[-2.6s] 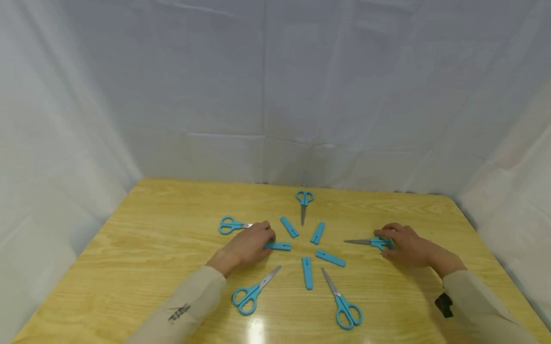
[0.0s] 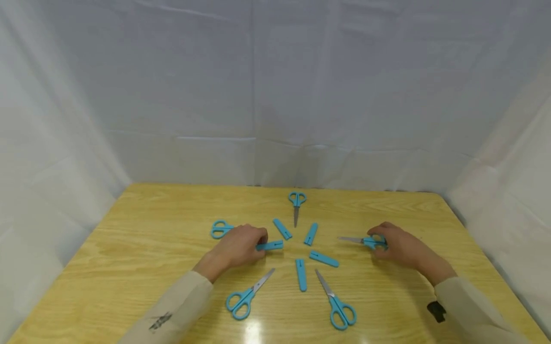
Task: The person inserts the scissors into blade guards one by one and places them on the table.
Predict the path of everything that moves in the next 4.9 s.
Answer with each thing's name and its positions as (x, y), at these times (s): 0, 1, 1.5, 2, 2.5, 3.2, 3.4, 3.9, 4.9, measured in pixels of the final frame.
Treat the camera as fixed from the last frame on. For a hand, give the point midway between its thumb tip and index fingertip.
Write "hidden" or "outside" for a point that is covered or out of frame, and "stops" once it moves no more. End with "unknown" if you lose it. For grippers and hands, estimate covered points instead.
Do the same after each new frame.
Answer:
blue-handled scissors: (363, 241) (340, 248) (327, 253) (321, 256) (320, 257) (317, 258) (316, 259) (309, 262) (308, 263)
blue blade guard: (269, 247) (275, 249) (278, 252) (278, 255) (276, 257) (277, 258) (279, 258) (285, 260) (285, 262)
left hand: (258, 245) (264, 248) (267, 251) (266, 255) (266, 257) (266, 256) (268, 256) (273, 258) (272, 262)
right hand: (360, 241) (338, 248) (326, 251) (321, 254) (320, 256) (317, 256) (315, 257) (308, 258) (306, 259)

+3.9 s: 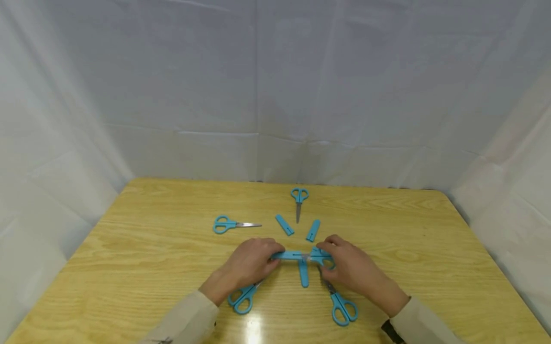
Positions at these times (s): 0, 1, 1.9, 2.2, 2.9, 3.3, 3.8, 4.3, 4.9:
blue-handled scissors: (311, 258) (310, 259) (307, 262) (307, 263) (305, 264) (305, 265) (305, 265) (306, 264) (321, 253)
blue blade guard: (288, 256) (288, 258) (287, 261) (287, 262) (287, 264) (289, 264) (288, 265) (290, 264) (304, 249)
left hand: (276, 254) (274, 258) (273, 260) (272, 262) (272, 265) (274, 266) (275, 265) (279, 262) (279, 247)
right hand: (310, 254) (308, 256) (305, 259) (304, 260) (303, 261) (301, 262) (301, 264) (303, 264) (319, 255)

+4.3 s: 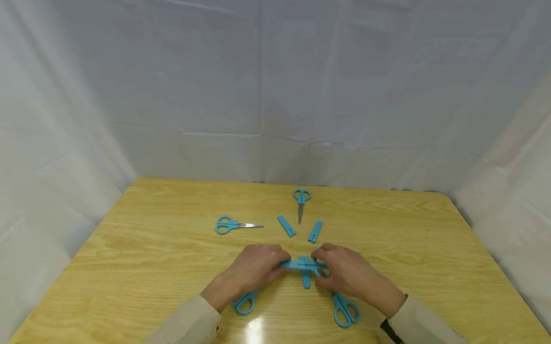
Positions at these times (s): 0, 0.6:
blue-handled scissors: (308, 266) (323, 255)
blue blade guard: (292, 265) (306, 251)
left hand: (281, 263) (281, 248)
right hand: (305, 266) (321, 256)

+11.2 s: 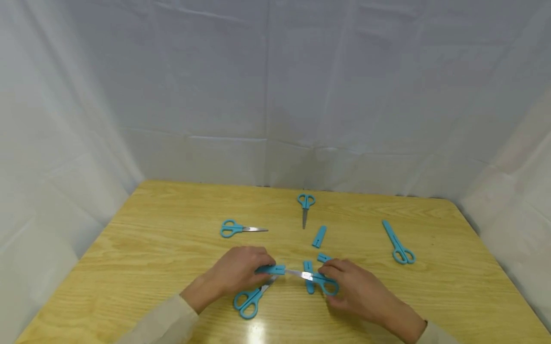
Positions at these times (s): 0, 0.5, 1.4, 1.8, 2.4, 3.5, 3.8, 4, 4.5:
blue-handled scissors: (313, 277) (305, 280) (303, 282) (303, 282) (303, 283) (300, 286) (301, 288) (301, 287) (305, 286)
blue blade guard: (271, 269) (277, 277) (279, 278) (279, 279) (283, 282) (285, 285) stops
left hand: (267, 270) (271, 276) (273, 277) (272, 278) (274, 286) (276, 286) (277, 286) (279, 284) (282, 281)
right hand: (314, 279) (308, 280) (307, 282) (306, 281) (307, 283) (299, 285) (300, 289) (301, 288) (304, 288)

